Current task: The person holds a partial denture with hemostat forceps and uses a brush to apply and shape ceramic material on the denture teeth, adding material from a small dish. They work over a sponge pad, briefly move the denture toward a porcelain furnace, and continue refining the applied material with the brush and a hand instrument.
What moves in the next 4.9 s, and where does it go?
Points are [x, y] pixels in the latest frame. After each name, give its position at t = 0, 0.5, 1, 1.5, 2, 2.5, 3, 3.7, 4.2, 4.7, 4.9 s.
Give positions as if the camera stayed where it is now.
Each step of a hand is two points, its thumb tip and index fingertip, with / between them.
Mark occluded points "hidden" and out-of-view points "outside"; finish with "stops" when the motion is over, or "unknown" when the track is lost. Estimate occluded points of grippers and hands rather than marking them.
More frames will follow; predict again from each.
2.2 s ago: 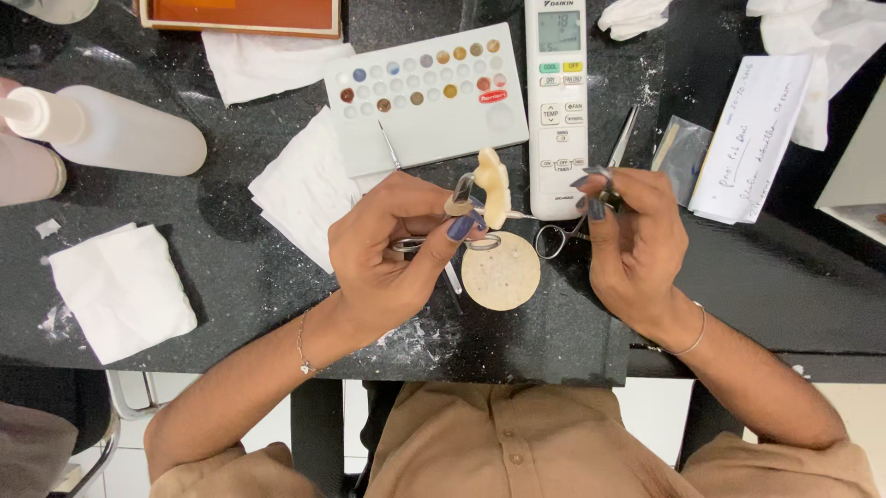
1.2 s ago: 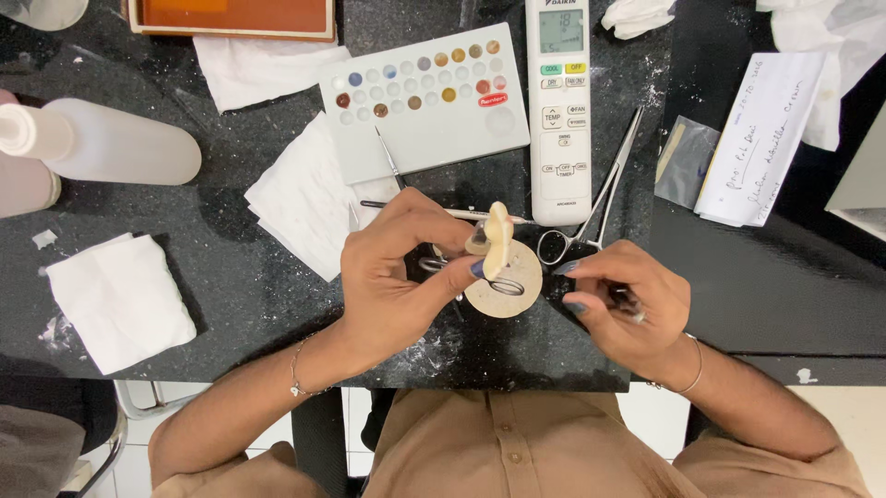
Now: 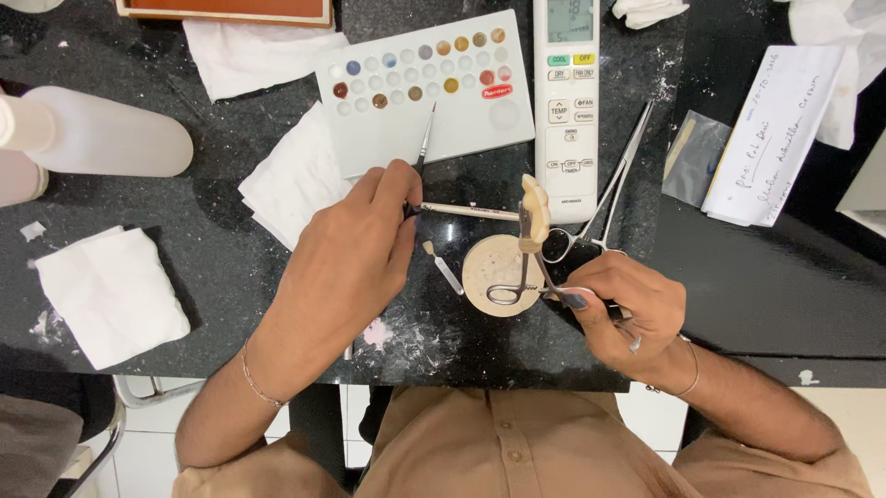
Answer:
hemostat forceps clamping a partial denture: [529, 243] [532, 245] [536, 246] [533, 247] [533, 252] [530, 263] [493, 301] [460, 223] [426, 182] [450, 221] [472, 240]
curved metal tweezers: [620, 318] [626, 324] [629, 325] [629, 325] [633, 330] [635, 335] [637, 333] [652, 200] [615, 222] [616, 233] [586, 237]
black fine-tipped brush: [414, 187] [436, 201] stops
tooth shade tab: [444, 270] [444, 270] [446, 275] [348, 146] [314, 134] [311, 155] stops
left hand: [410, 223]/[407, 194] [425, 260]/[424, 234] [421, 265]/[413, 250] [312, 131]/[305, 121] [303, 134]/[293, 98] [493, 262]/[523, 219] [510, 301]/[521, 301] [473, 264]/[488, 267] [430, 210]/[446, 235] [457, 241]/[459, 279] [481, 262]/[490, 281]
right hand: [570, 285]/[571, 288] [572, 290]/[574, 291] [574, 288]/[579, 292] [578, 290]/[577, 293] [578, 296]/[580, 297] [576, 300]/[580, 300] [569, 323]/[580, 290] [628, 221]/[649, 188] [598, 232]/[619, 207] [622, 256]/[610, 211] [610, 269]/[589, 213]

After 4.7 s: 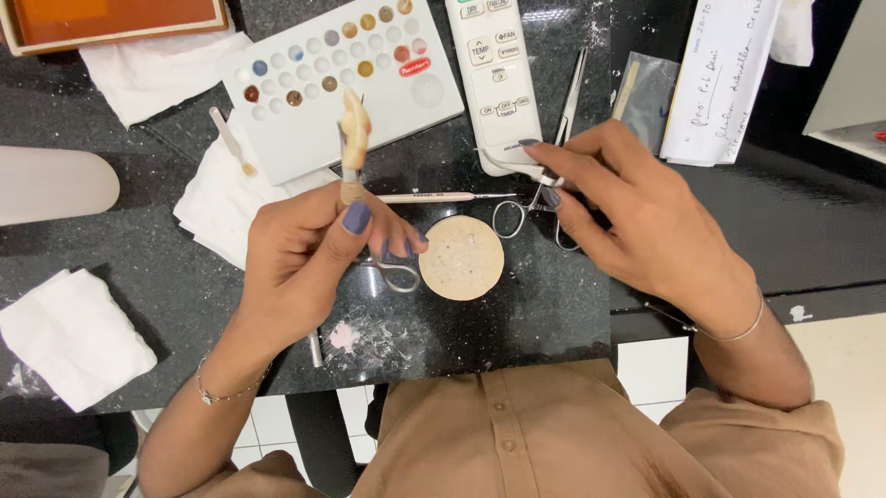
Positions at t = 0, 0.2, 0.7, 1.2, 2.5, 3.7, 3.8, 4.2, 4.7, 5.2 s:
hemostat forceps clamping a partial denture: [353, 191] [383, 207] [397, 211] [391, 195] [350, 212] [442, 321] [476, 334] [742, 412] outside outside
curved metal tweezers: [545, 177] [516, 187] [502, 186] [496, 183] [565, 177] [771, 360] [854, 366] outside outside outside
left hand: [359, 210]/[379, 250] [394, 229]/[414, 247] [399, 233]/[430, 236] [382, 221]/[421, 240] [325, 228]/[392, 246] [462, 340]/[478, 322] [498, 346]/[510, 333] [787, 396]/[747, 403] outside outside
right hand: [558, 201]/[535, 154] [548, 216]/[514, 160] [521, 205]/[514, 178] [524, 208]/[512, 183] [599, 203]/[579, 146] [779, 388]/[776, 354] [862, 394]/[860, 353] outside outside outside

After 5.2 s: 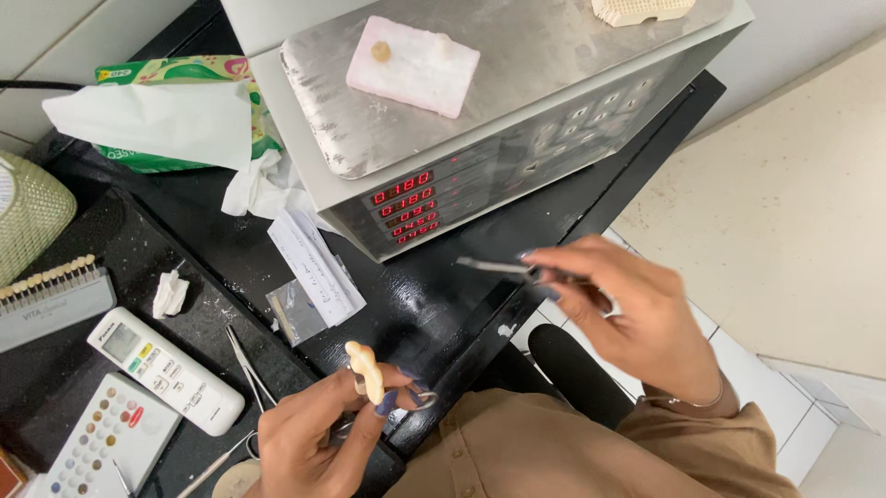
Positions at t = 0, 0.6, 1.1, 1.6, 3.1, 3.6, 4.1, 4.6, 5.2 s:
hemostat forceps clamping a partial denture: [365, 383] [431, 310] [477, 242] [529, 190] [560, 165] [560, 169] [562, 173] [507, 253] outside
curved metal tweezers: [537, 274] [767, 31] outside [759, 13] outside outside outside [713, 97] [230, 493]
thin metal firing pin: hidden hidden outside outside outside outside outside [614, 20] outside
left hand: [378, 395]/[393, 375] [446, 326]/[456, 305] [496, 261]/[504, 242] [543, 213]/[554, 196] [575, 187]/[585, 174] [575, 190]/[584, 179] [577, 195]/[586, 181] [527, 275]/[539, 253] outside
right hand: [549, 282]/[534, 252] [764, 57]/[785, 40] outside [756, 48]/[806, 22] [738, 2]/outside [733, 1]/outside outside [726, 121]/[757, 111] [260, 496]/[240, 477]

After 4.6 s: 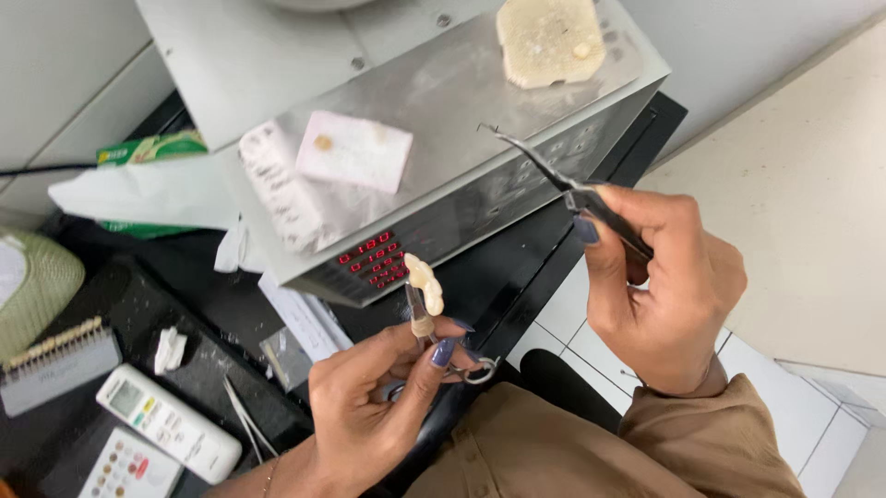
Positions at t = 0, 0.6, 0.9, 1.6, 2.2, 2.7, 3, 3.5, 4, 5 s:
hemostat forceps clamping a partial denture: [422, 326] outside outside outside outside stops
curved metal tweezers: [573, 191] outside outside outside outside outside outside outside outside outside
thin metal firing pin: [487, 127] outside outside outside outside outside stops
left hand: [441, 346]/[452, 324] outside outside outside outside stops
right hand: [585, 211]/[609, 202] outside outside outside outside outside outside outside outside outside

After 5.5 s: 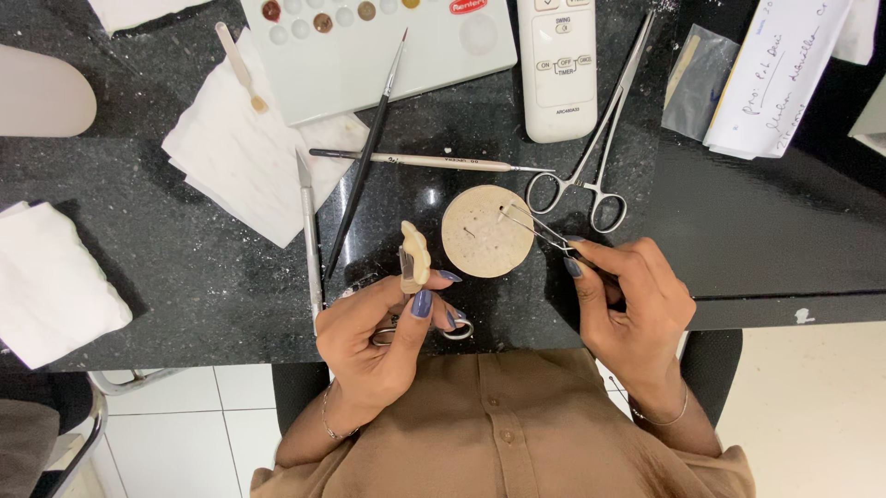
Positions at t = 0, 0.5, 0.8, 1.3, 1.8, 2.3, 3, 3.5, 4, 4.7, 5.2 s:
hemostat forceps clamping a partial denture: [410, 284] [411, 283] [408, 288] [403, 295] [403, 293] [407, 293] [459, 259] [453, 260] stops
curved metal tweezers: [568, 248] [562, 246] [568, 256] [544, 266] [569, 249] [560, 236] [570, 232] [571, 247] [559, 243] [580, 224] [579, 226]
left hand: [423, 289]/[438, 275] [426, 289]/[441, 277] [424, 293]/[439, 280] [416, 300]/[435, 288] [416, 300]/[432, 285] [420, 301]/[436, 290] [467, 281]/[480, 270] [464, 280]/[474, 269] [455, 282]/[463, 271] [459, 280]/[472, 275] [459, 283]/[470, 275]
right hand: [575, 257]/[583, 245] [572, 259]/[577, 243] [581, 274]/[587, 253] [558, 290]/[564, 265] [573, 265]/[580, 240] [571, 249]/[577, 232] [585, 250]/[594, 232] [599, 269]/[600, 250] [579, 269]/[583, 241] [600, 238]/[601, 215] [597, 239]/[598, 221]

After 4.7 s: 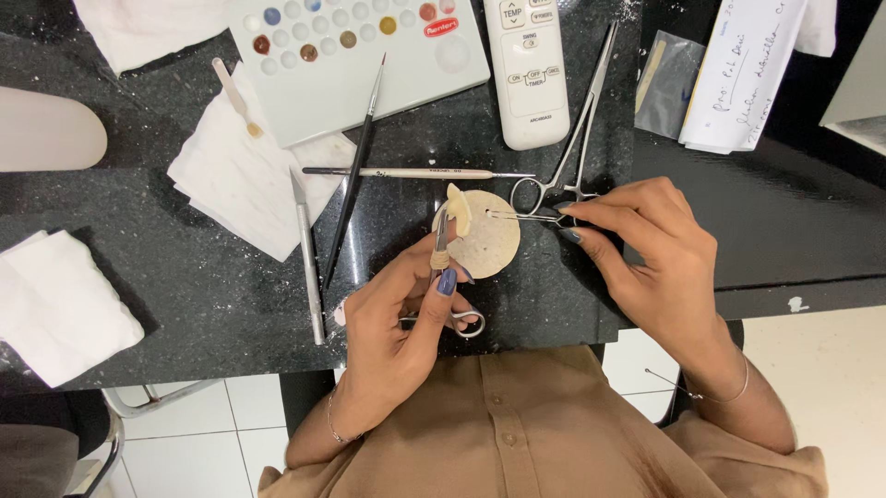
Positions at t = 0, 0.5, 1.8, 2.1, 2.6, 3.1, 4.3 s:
hemostat forceps clamping a partial denture: [439, 259] [438, 262] [275, 350] [545, 348] [848, 340] outside hidden
curved metal tweezers: [559, 219] [559, 220] [548, 247] [736, 337] outside outside outside
left hand: [446, 276]/[458, 271] [445, 278]/[457, 271] [310, 350]/[324, 330] [560, 359]/[562, 348] [855, 376]/[845, 356] outside outside
right hand: [580, 231]/[577, 208] [577, 232]/[575, 214] [571, 262]/[569, 245] [731, 345]/[761, 317] outside unknown

